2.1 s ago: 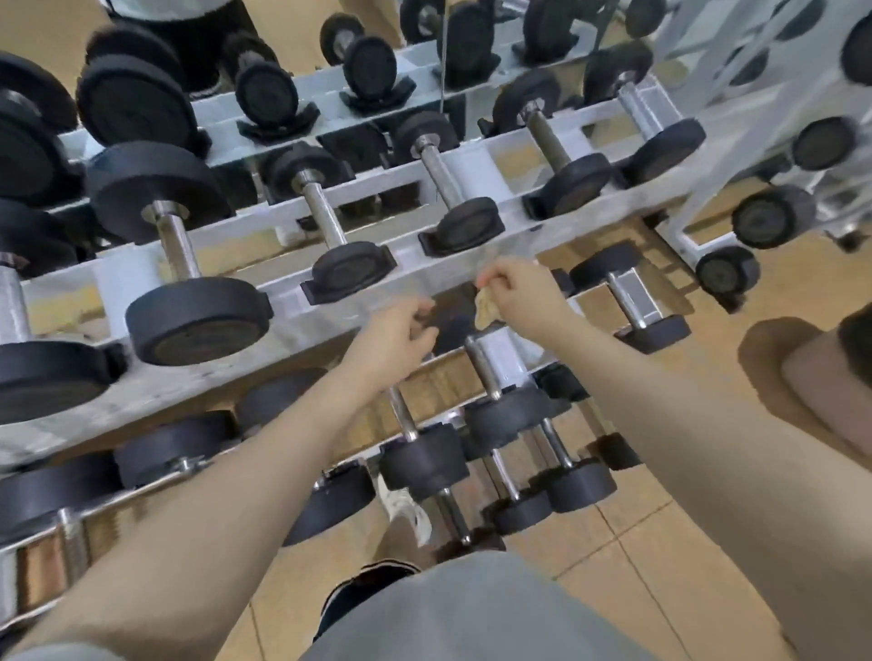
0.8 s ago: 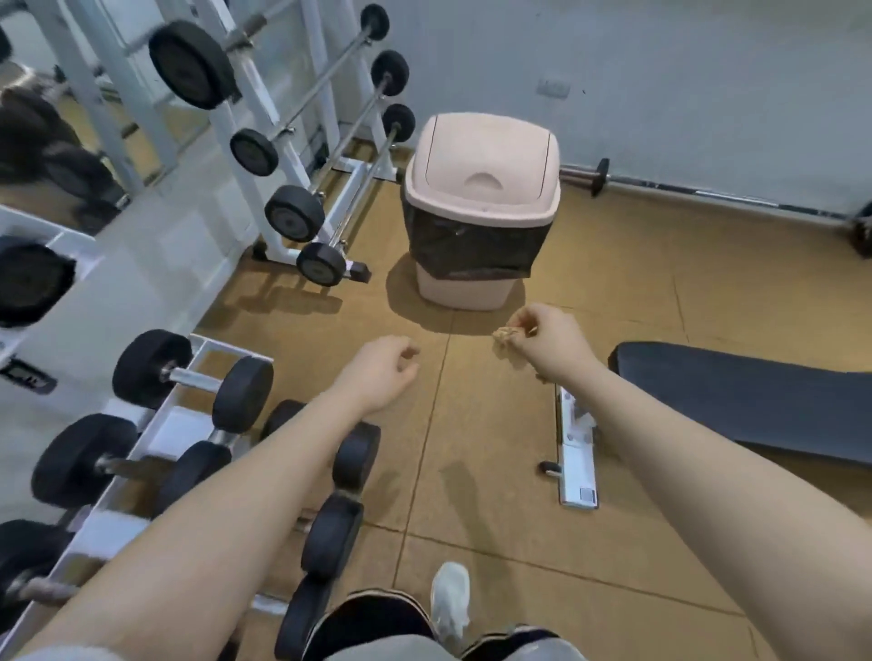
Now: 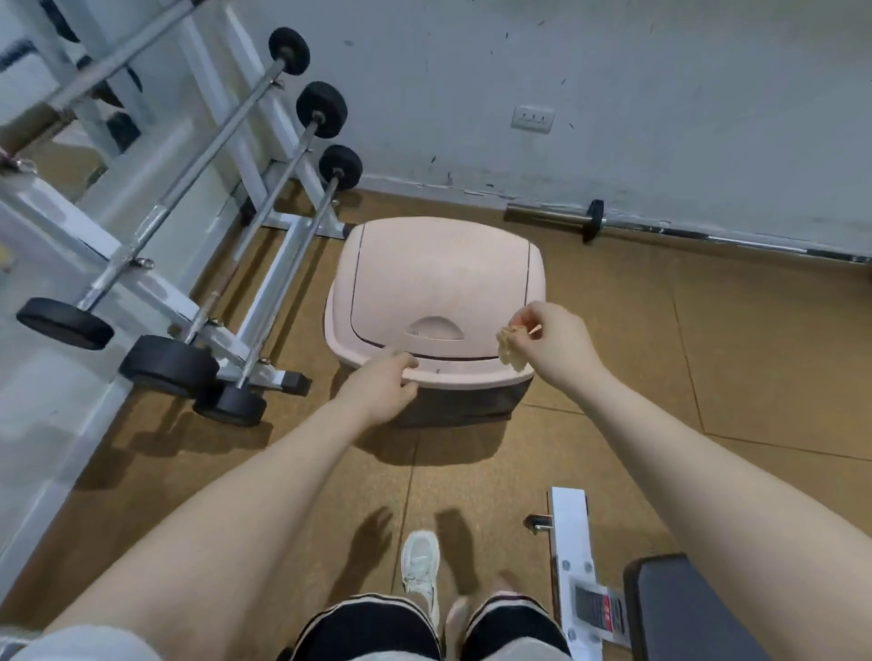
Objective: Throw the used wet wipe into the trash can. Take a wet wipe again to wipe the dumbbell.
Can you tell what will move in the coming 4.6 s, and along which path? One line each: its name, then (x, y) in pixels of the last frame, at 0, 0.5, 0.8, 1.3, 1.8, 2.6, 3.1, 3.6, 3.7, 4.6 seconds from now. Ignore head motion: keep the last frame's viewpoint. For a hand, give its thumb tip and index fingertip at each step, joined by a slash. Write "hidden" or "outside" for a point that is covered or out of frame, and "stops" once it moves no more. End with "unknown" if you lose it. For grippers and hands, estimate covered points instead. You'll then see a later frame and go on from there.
crumpled stained wet wipe: (512, 345) (468, 307) (451, 322) hidden hidden hidden hidden hidden hidden hidden
pink trash can swing lid: (440, 286) (440, 271) (442, 266) (442, 252) (442, 252) hidden hidden hidden hidden hidden
left hand: (417, 378)/(418, 357) (408, 338)/(403, 308) (412, 331)/(405, 309) (428, 276)/(431, 256) (498, 273)/(529, 263) outside unknown
right hand: (512, 323)/(512, 328) (468, 298)/(472, 299) (469, 317)/(459, 311) (492, 258)/(485, 260) (578, 330)/(586, 332) outside unknown

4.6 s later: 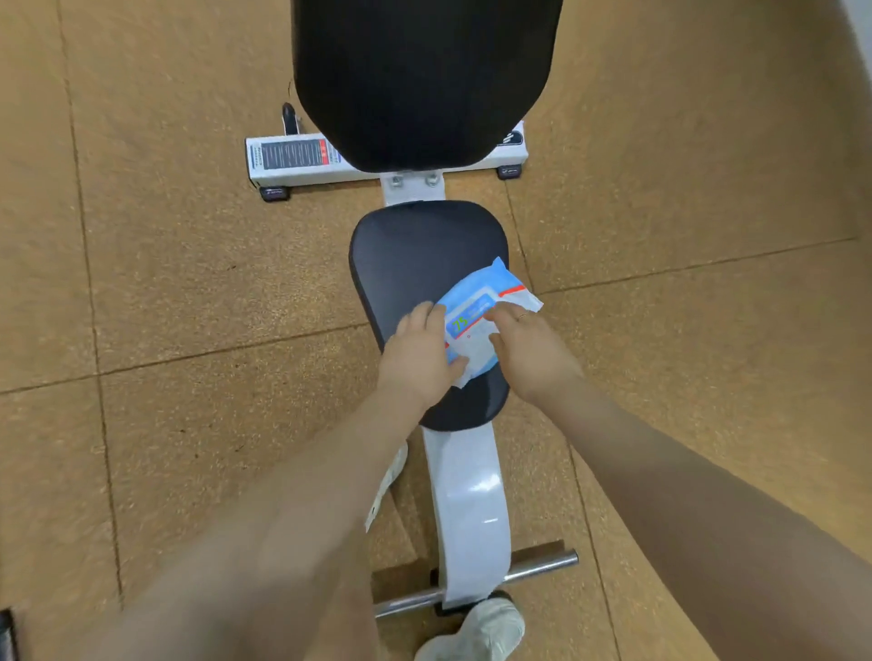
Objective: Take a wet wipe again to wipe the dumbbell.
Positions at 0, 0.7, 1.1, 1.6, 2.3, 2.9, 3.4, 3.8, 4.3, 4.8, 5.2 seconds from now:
blue and white wet wipe pack: (480, 319) (462, 320) (465, 323) (467, 325) (474, 331) (473, 323) (473, 322) (483, 320) (483, 320) (483, 320) hidden
white wet wipe: hidden hidden hidden (456, 324) (506, 317) (526, 324) (527, 350) (570, 379) hidden hidden hidden
left hand: (464, 353)/(440, 305) (445, 340)/(451, 281) (446, 339)/(451, 265) (444, 341)/(453, 286) (430, 336)/(447, 294) (438, 339)/(454, 307) (453, 360)/(465, 321) (545, 315)/(558, 352) unknown
right hand: (496, 336)/(487, 309) (485, 341)/(495, 322) (485, 268)/(499, 265) (465, 315)/(469, 319) (545, 268)/(543, 278) (581, 274)/(577, 288) (559, 301)/(553, 313) (580, 315)/(581, 340) unknown

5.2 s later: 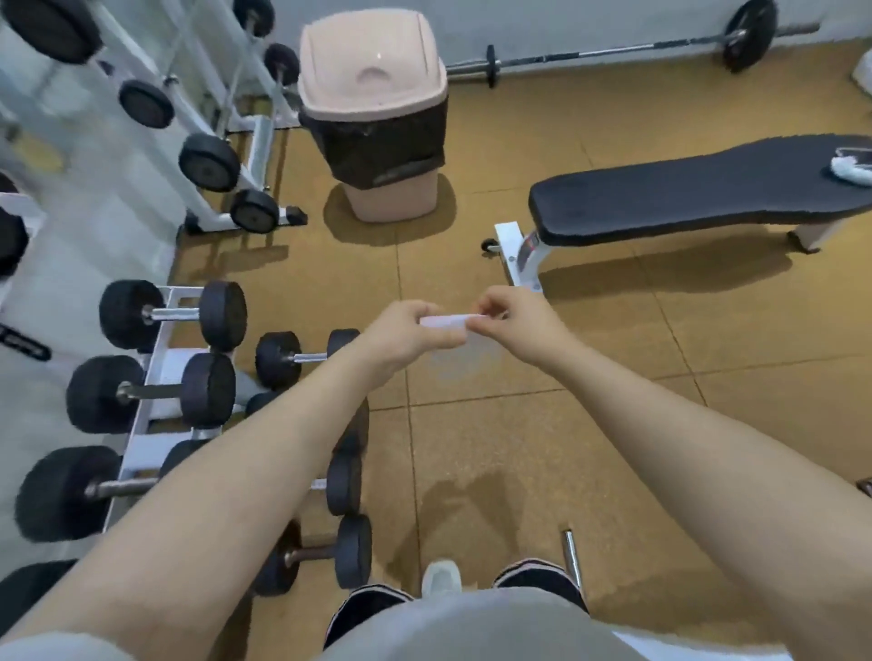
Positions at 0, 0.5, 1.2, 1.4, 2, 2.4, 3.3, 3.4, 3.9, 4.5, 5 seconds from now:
white wet wipe: (458, 346) (287, 267) (39, 341) outside outside outside outside outside outside outside outside
left hand: (466, 331)/(455, 322) (256, 252)/(267, 254) outside/(12, 346) outside outside outside outside outside stops
right hand: (463, 318)/(478, 325) (269, 231)/(282, 242) (13, 327)/(38, 324) outside outside outside outside outside outside outside outside

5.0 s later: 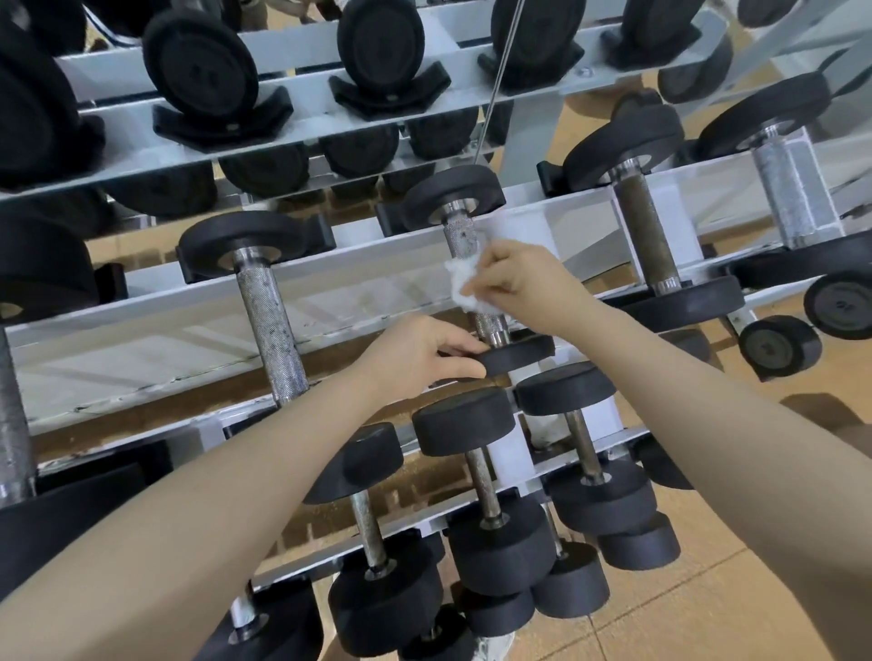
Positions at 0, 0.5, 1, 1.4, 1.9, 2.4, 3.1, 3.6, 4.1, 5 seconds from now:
white wet wipe: (467, 281) (476, 232) (498, 263) (504, 273) (475, 272) (466, 242) (501, 293) (499, 270) (455, 264) (788, 469)
left hand: (483, 368)/(490, 344) (480, 367)/(491, 344) (480, 368)/(489, 344) (479, 370)/(490, 344) (481, 367)/(490, 340) (482, 366)/(487, 341) (479, 368)/(489, 345) (480, 368)/(488, 344) (481, 366)/(488, 344) (641, 494)/(652, 437)
right hand: (478, 288)/(464, 288) (490, 250)/(478, 259) (493, 252)/(499, 248) (524, 277)/(520, 285) (484, 331)/(472, 325) (482, 282)/(462, 286) (513, 306)/(485, 306) (508, 288)/(479, 287) (495, 275)/(461, 277) (835, 489)/(800, 439)

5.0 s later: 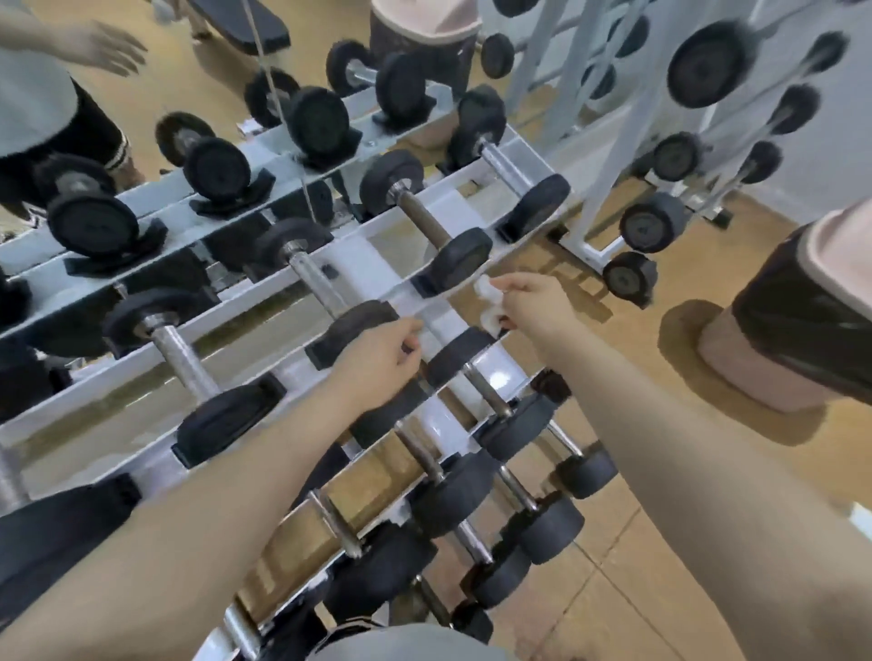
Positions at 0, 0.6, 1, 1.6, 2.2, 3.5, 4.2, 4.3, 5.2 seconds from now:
white wet wipe: (489, 304) outside (855, 301) (763, 155) (627, 145) (424, 203) (415, 195) (427, 209) (459, 219)
left hand: (420, 348)/(424, 320) (751, 408)/(745, 382) (759, 309)/(747, 294) (712, 199)/(694, 192) (618, 204)/(594, 200) (486, 225)/(448, 229) (485, 224)/(442, 232) stops
right hand: (511, 303)/(486, 286) outside/(869, 399) outside/(846, 288) (765, 145)/(749, 153) (624, 130)/(607, 143) (427, 192)/(418, 206) (430, 191)/(409, 197) (443, 205)/(422, 214) (453, 200)/(435, 216)

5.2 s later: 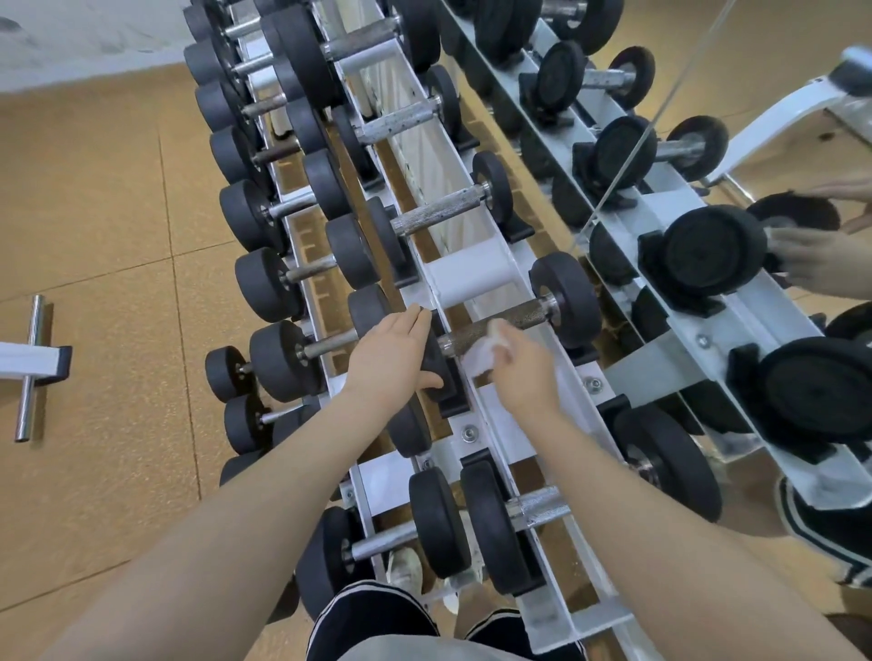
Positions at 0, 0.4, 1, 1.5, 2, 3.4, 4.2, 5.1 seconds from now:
white wet wipe: (480, 354) (482, 354) (485, 353) (500, 300) (510, 292) (470, 367) (537, 314) (448, 336)

